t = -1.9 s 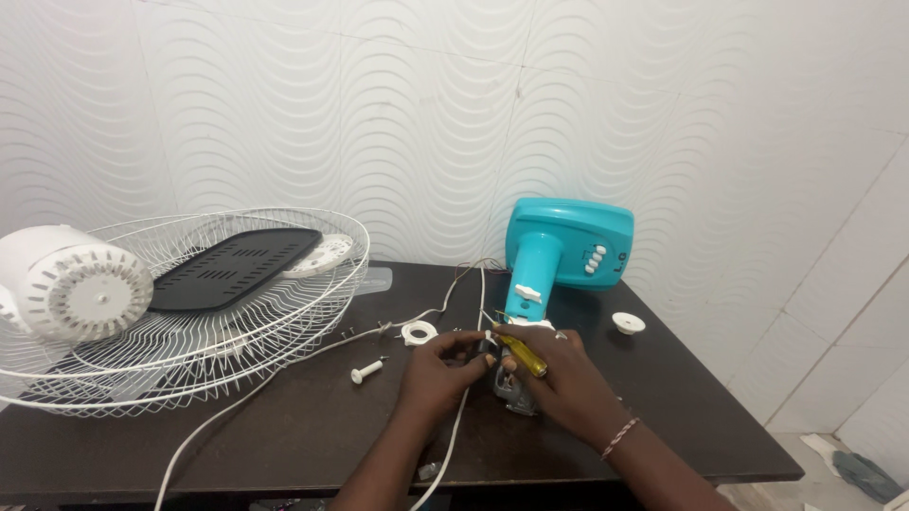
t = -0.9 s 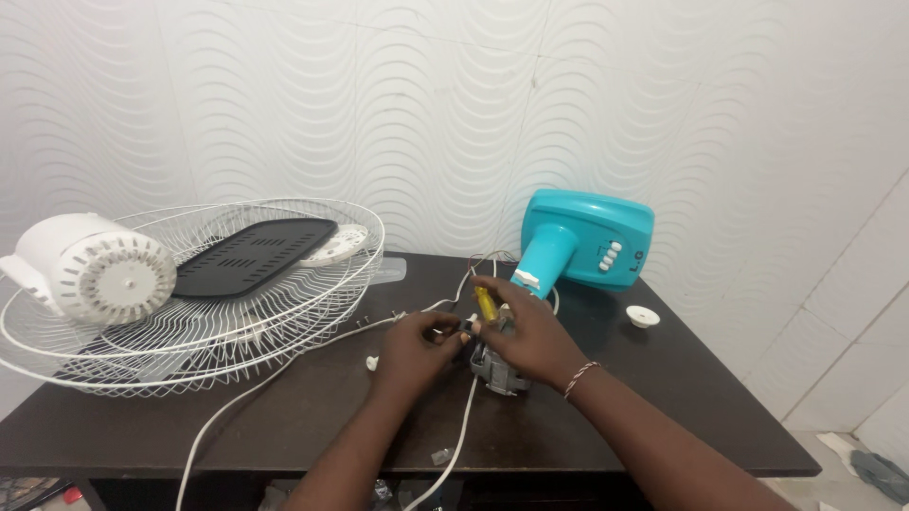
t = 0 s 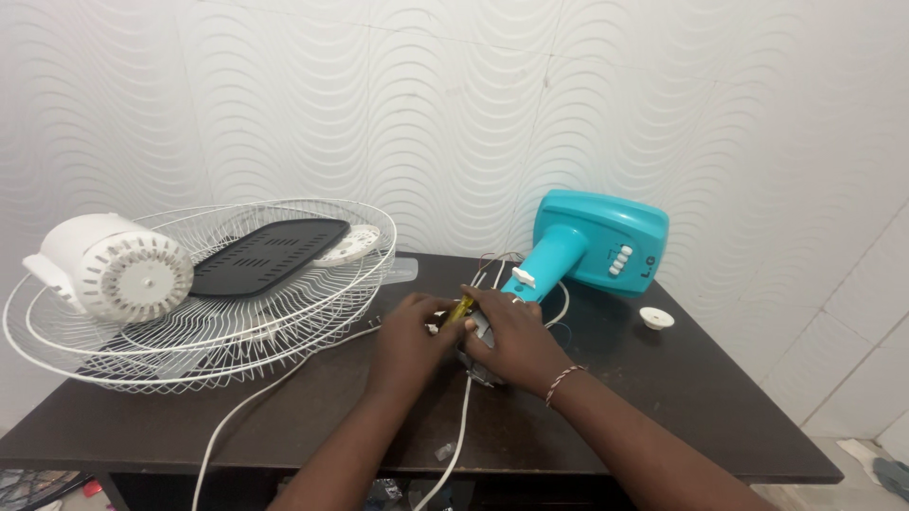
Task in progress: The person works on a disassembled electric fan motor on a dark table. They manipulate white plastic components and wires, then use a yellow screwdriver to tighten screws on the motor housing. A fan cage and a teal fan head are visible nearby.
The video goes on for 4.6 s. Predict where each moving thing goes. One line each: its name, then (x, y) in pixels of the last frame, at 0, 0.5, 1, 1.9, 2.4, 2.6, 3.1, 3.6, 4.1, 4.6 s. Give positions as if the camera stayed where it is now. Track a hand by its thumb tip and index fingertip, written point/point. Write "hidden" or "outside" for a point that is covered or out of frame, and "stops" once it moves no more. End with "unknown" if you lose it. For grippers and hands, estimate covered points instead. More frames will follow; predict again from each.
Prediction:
yellow screwdriver: (460, 309) (428, 303) (408, 327) (408, 324) (406, 326) (406, 328) (397, 331) (401, 332) (409, 332) (413, 340)
left hand: (467, 325)/(449, 306) (411, 316)/(406, 301) (400, 337)/(393, 324) (402, 338)/(395, 319) (401, 339)/(394, 323) (404, 342)/(395, 324) (401, 341)/(397, 321) (407, 338)/(397, 330) (407, 337)/(400, 333) (414, 346)/(401, 339)
right hand: (465, 336)/(465, 286) (451, 350)/(461, 281) (453, 354)/(448, 291) (446, 351)/(437, 301) (445, 351)/(443, 306) stops

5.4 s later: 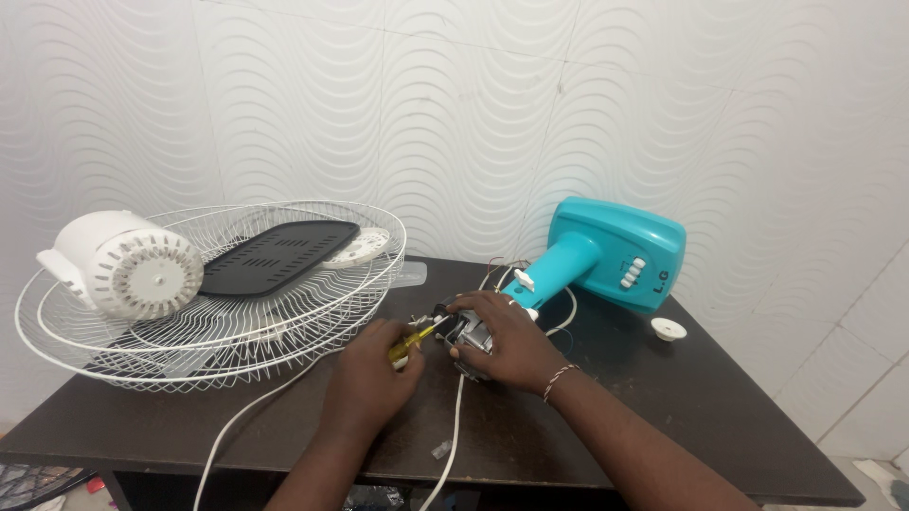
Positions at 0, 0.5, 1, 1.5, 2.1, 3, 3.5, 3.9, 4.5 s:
yellow screwdriver: (416, 338) (415, 338) (408, 339) (413, 338) (422, 332) (416, 337) (415, 336) (418, 337) (428, 323)
left hand: (417, 348)/(410, 334) (416, 347)/(410, 334) (418, 348)/(412, 330) (424, 340)/(412, 330) (411, 331)/(402, 345) (426, 340)/(408, 333) (426, 338)/(408, 327) (429, 333)/(413, 326) (426, 321)/(413, 335)

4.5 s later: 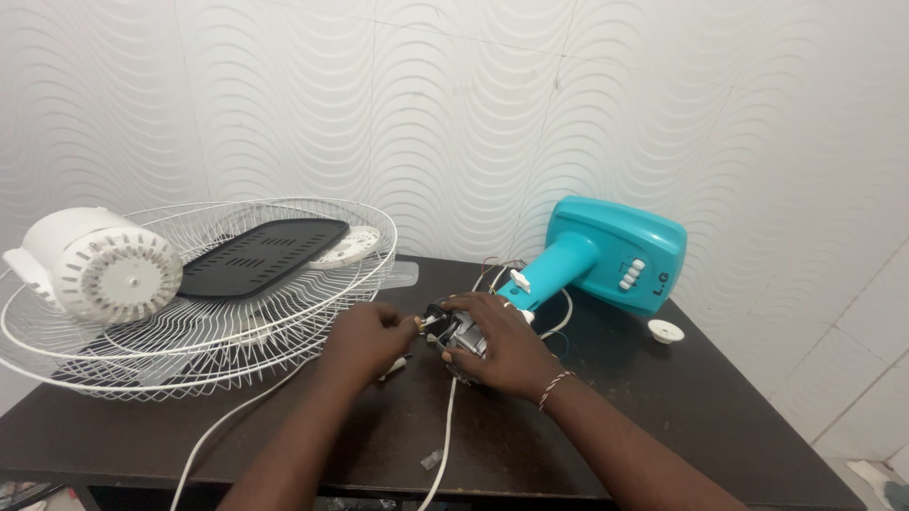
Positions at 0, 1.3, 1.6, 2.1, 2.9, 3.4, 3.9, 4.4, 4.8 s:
left hand: (415, 324)/(402, 338) (418, 329)/(409, 336) (431, 340)/(413, 328) (425, 329)/(414, 328) (424, 340)/(415, 329) (419, 337)/(411, 336) (395, 333)/(396, 336) (411, 326)/(400, 336) (416, 338)/(410, 323)

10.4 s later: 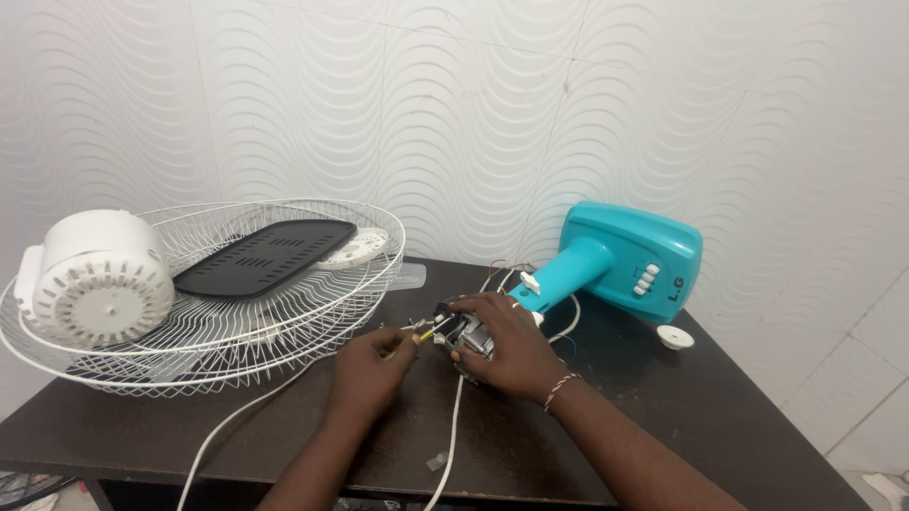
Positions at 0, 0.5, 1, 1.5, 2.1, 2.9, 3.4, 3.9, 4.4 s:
yellow screwdriver: (420, 338) (413, 341) (415, 339) (413, 342) (410, 342) (399, 333) (412, 338) (408, 342) (418, 341)
left hand: (414, 340)/(410, 339) (421, 348)/(417, 330) (426, 334)/(412, 340) (427, 352)/(408, 341) (423, 343)/(407, 330) (400, 349)/(392, 333) (405, 327)/(399, 351) (422, 353)/(407, 344) (416, 338)/(405, 346)

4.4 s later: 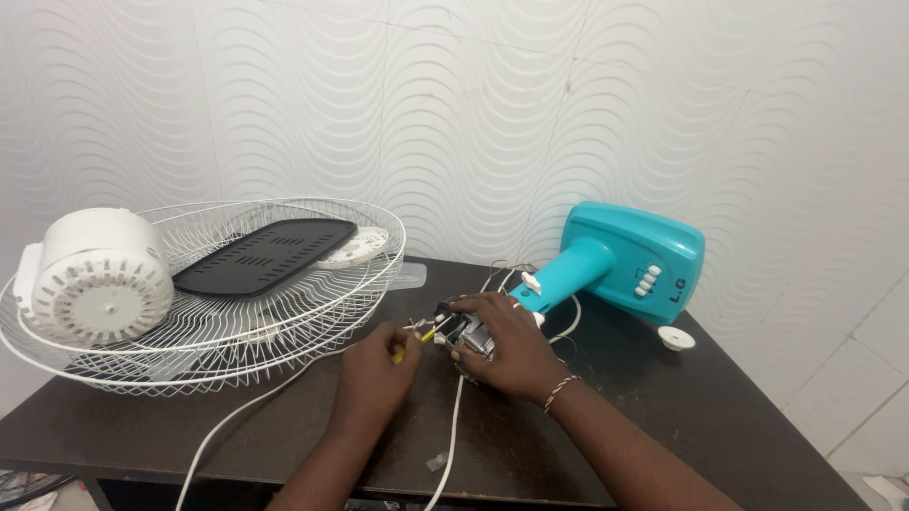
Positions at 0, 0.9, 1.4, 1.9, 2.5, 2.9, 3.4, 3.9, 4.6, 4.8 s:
white plastic pin knob: hidden (425, 381) (446, 384) stops
left hand: (417, 338)/(405, 346) (431, 349)/(415, 335) (415, 352)/(412, 328) (417, 345)/(403, 333) (411, 342)/(404, 339) (418, 342)/(405, 339) (413, 339)/(388, 306) (416, 349)/(412, 330) (406, 345)/(398, 337) (411, 347)/(394, 342)

